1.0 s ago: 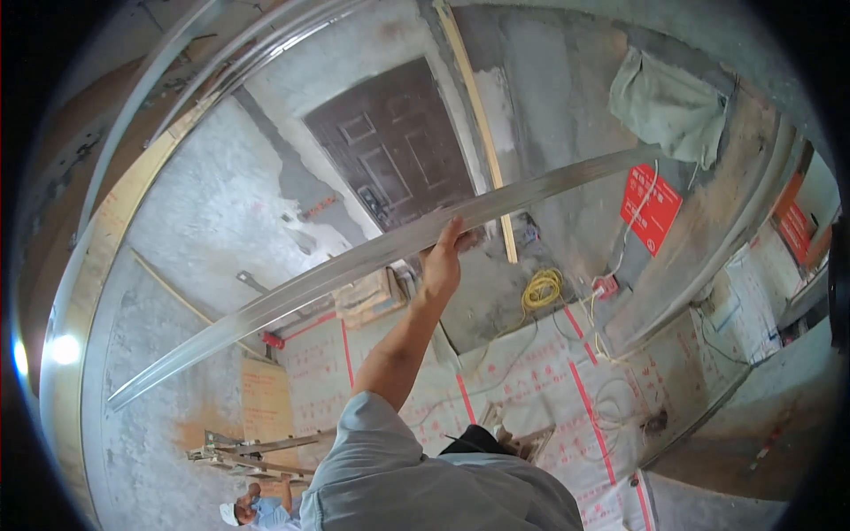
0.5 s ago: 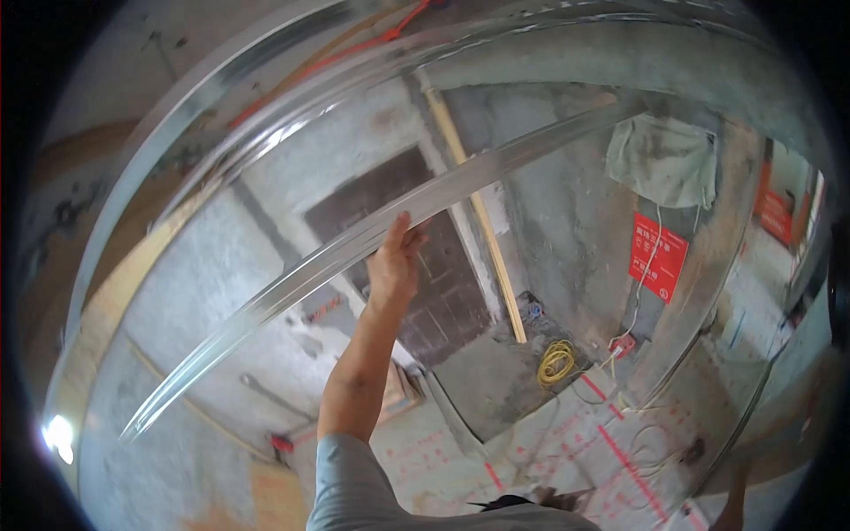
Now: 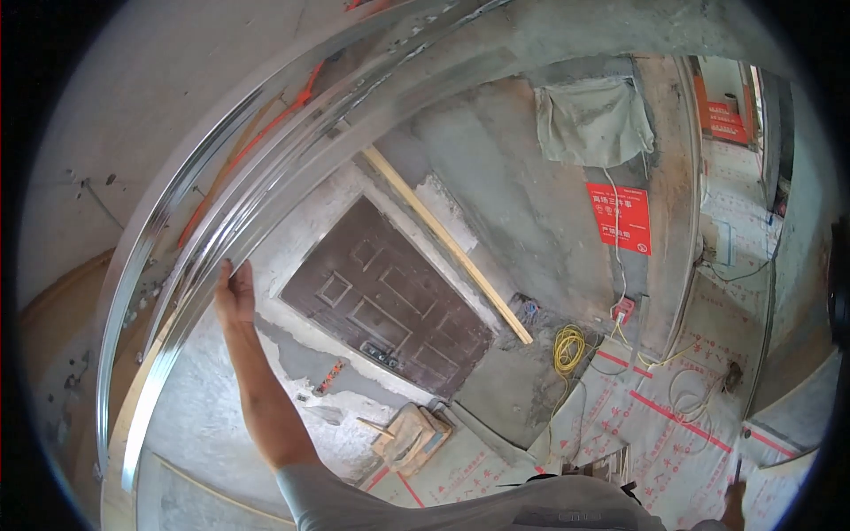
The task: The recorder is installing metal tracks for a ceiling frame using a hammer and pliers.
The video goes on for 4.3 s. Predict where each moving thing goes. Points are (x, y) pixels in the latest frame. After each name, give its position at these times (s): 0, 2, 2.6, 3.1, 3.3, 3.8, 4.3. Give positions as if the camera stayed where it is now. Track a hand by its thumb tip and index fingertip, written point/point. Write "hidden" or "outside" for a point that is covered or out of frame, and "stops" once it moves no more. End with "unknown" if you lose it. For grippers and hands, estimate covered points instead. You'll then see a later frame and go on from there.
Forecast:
long silver metal track: (242, 232) (230, 201) (252, 181) (246, 179) (252, 182) (301, 142) (298, 135)
short steel tube wrench: (738, 469) (630, 324) (702, 464) (611, 326) (568, 249) (448, 51) (408, 37)
left hand: (222, 264)/(227, 255) (255, 172)/(257, 162) (231, 200)/(236, 189) (220, 198)/(224, 192) (225, 204)/(230, 200) (202, 217)/(210, 203) (197, 221)/(204, 212)
right hand: (727, 486)/(732, 485) (629, 342)/(633, 337) (682, 430)/(684, 431) (613, 337)/(613, 340) (568, 264)/(571, 265) (425, 65)/(421, 69) (392, 52)/(387, 42)

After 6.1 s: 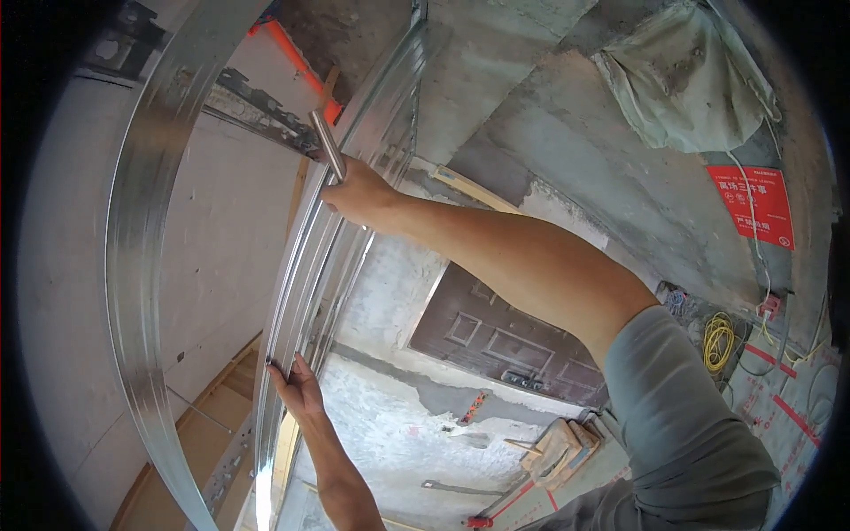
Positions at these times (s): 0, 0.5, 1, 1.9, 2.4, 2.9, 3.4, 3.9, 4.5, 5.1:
long silver metal track: (296, 292) (302, 294) (299, 310) (295, 319) (303, 303) (296, 303) (297, 304) (296, 306) (288, 368) (289, 350)
short steel tube wrench: (328, 147) (376, 57) (247, 116) (320, 66) (373, 40) (340, 136) (335, 139) (346, 138) (315, 389) (201, 397)
left hand: (267, 368)/(271, 358) (270, 367)/(271, 355) (269, 371)/(271, 358) (267, 371)/(273, 354) (264, 374)/(269, 360) (263, 373)/(269, 360) (264, 372)/(269, 357) (268, 372)/(271, 353) (284, 338)/(292, 319) (282, 326)/(291, 304)
right hand: (326, 194)/(320, 153) (349, 99)/(351, 107) (283, 138)/(290, 134) (248, 115)/(261, 107) (346, 76)/(340, 91) (318, 191)/(312, 159) (311, 195)/(319, 151) (319, 195)/(328, 150) (313, 405)/(321, 389) (225, 401)/(230, 397)

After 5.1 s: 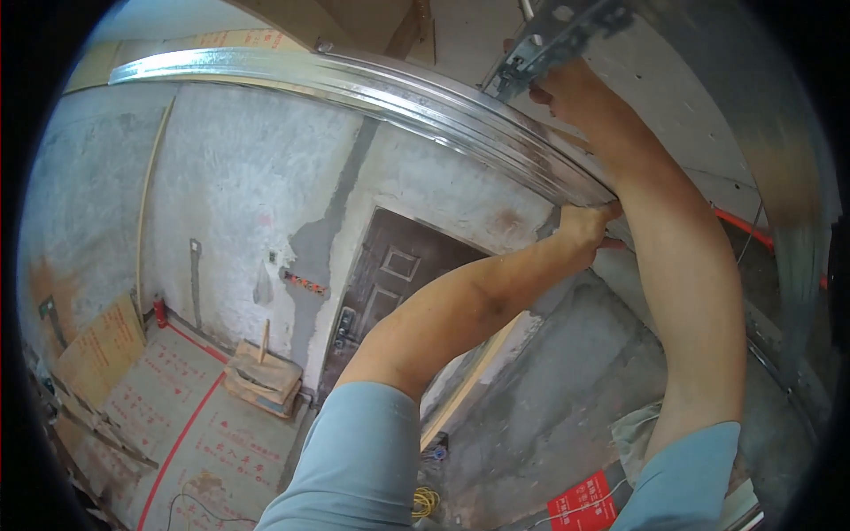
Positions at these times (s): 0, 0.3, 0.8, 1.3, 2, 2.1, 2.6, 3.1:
long silver metal track: (545, 162) (547, 159) (517, 151) (528, 160) (546, 162) (543, 167) (588, 192) (592, 197)
short steel tube wrench: (527, 11) (524, 18) (504, 232) (484, 148) (561, 297) (580, 366) (537, 481) (518, 497)
left hand: (623, 208)/(613, 200) (620, 200)/(610, 187) (621, 192)/(610, 181) (622, 191)/(614, 181) (613, 201)/(609, 194) (597, 218)/(586, 191) (585, 189)/(580, 185) (583, 184)/(580, 182)
right hand: (509, 47)/(507, 54) (507, 65)/(502, 56) (533, 176)/(517, 145) (528, 125)/(514, 90) (595, 285)/(604, 249) (591, 359)/(605, 334) (535, 493)/(544, 489) (514, 508)/(522, 508)

